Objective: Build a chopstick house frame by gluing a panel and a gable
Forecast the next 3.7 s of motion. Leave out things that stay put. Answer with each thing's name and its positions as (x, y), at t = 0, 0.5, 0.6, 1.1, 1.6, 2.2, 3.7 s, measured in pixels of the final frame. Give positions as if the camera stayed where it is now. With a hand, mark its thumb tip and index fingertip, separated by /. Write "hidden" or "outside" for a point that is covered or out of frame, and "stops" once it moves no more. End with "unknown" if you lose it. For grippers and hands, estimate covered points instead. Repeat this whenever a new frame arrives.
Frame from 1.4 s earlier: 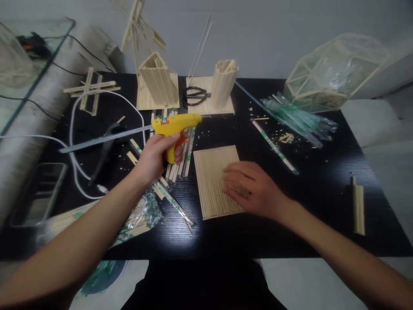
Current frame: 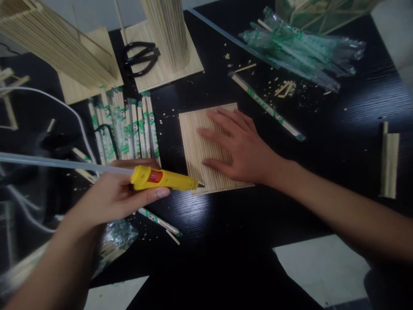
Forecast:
yellow hot glue gun: (163, 179) (163, 180) (163, 180) (165, 187) (166, 184) (167, 191) (170, 187)

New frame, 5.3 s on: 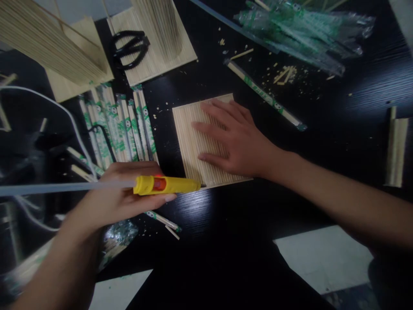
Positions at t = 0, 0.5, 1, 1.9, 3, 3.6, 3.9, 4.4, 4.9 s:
yellow hot glue gun: (166, 185) (164, 183) (162, 179) (132, 176) (137, 166) (138, 162) stops
left hand: (173, 193)/(159, 194) (173, 192)/(162, 193) (172, 189)/(158, 189) (145, 188)/(133, 187) (150, 179)/(135, 178) (150, 173)/(147, 169) (150, 173)/(148, 167) (150, 173)/(147, 164) (149, 173)/(147, 160)
right hand: (198, 161)/(191, 128) (199, 161)/(192, 127) (200, 158)/(189, 128) (203, 173)/(207, 172) (202, 165)/(206, 164) (202, 160)/(208, 164) (203, 165)/(206, 165) (205, 155)/(208, 165) (228, 106)/(224, 103)

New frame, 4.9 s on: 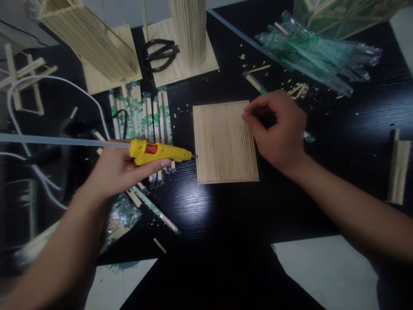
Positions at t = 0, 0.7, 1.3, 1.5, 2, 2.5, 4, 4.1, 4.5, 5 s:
yellow hot glue gun: (158, 152) (157, 150) (159, 153) (159, 152) (161, 158) (165, 171) stops
left hand: (166, 166)/(165, 154) (165, 163)/(163, 150) (168, 167)/(165, 162) (167, 164)/(165, 158) (168, 171)/(163, 168) (172, 184)/(169, 179) stops
right hand: (246, 112)/(242, 109) (225, 138)/(219, 116) stops

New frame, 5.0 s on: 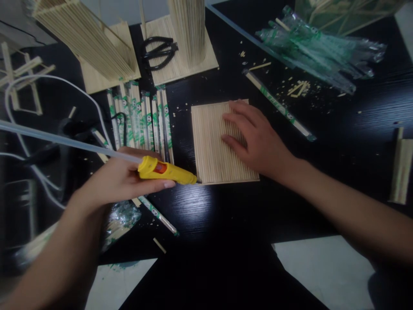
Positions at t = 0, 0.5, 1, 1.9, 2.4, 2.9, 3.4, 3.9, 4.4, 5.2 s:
yellow hot glue gun: (166, 171) (166, 171) (166, 171) (166, 170) (169, 166) (175, 169) (176, 168) (177, 173) (177, 174) (173, 172)
flat rectangular chopstick panel: (225, 141) (225, 141) (225, 140) (224, 141) (224, 142) (224, 141) (224, 141) (224, 142) (224, 142) (214, 147)
left hand: (174, 185)/(165, 180) (174, 185)/(167, 179) (174, 185)/(164, 181) (173, 182)/(163, 179) (178, 179)/(164, 177) (183, 182)/(171, 177) (183, 179)/(170, 176) (183, 185)/(170, 181) (184, 186)/(169, 183) (180, 182)/(167, 182)

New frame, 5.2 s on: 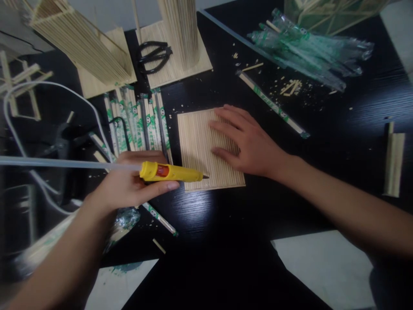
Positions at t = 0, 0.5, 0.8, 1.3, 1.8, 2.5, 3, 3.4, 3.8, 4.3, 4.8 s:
yellow hot glue gun: (170, 173) (176, 174) (181, 176) (181, 174) (180, 168) (184, 180) (182, 181) stops
left hand: (178, 182)/(164, 183) (184, 182)/(168, 183) (188, 186)/(171, 184) (188, 183)/(171, 182) (187, 178)/(170, 175) (190, 191)/(174, 187) (189, 192)/(174, 189) (187, 190)/(170, 187) (186, 188)/(171, 186) (188, 192)/(174, 188) (188, 192)/(174, 188)

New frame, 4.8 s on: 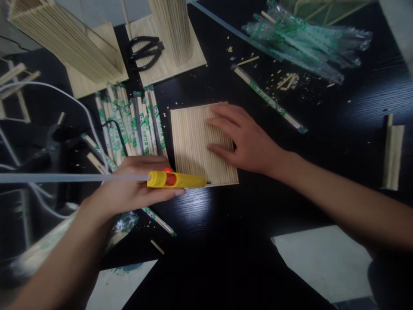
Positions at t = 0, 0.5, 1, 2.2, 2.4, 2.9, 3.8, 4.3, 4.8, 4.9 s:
yellow hot glue gun: (176, 180) (167, 178) (139, 148) (115, 124) (114, 122) (107, 117) (98, 117) (95, 116) (93, 115) (90, 114)
flat rectangular chopstick panel: (204, 144) (204, 144) (203, 146) (204, 148) (204, 149) (204, 148) (198, 159) stops
left hand: (184, 192)/(169, 188) (175, 189)/(161, 187) (153, 156)/(144, 155) (129, 131)/(131, 154) (126, 129)/(130, 156) (121, 124)/(129, 156) (109, 120)/(125, 156) (110, 122)/(123, 158) (106, 119)/(122, 155) (100, 117)/(121, 151)
right hand: (207, 150)/(200, 126) (208, 150)/(200, 125) (208, 149)/(201, 126) (209, 145)/(203, 125) (209, 142)/(205, 118) (208, 140)/(214, 105) (155, 253)/(154, 250) (159, 246)/(151, 243) (158, 243)/(160, 241) (172, 213)/(169, 214)

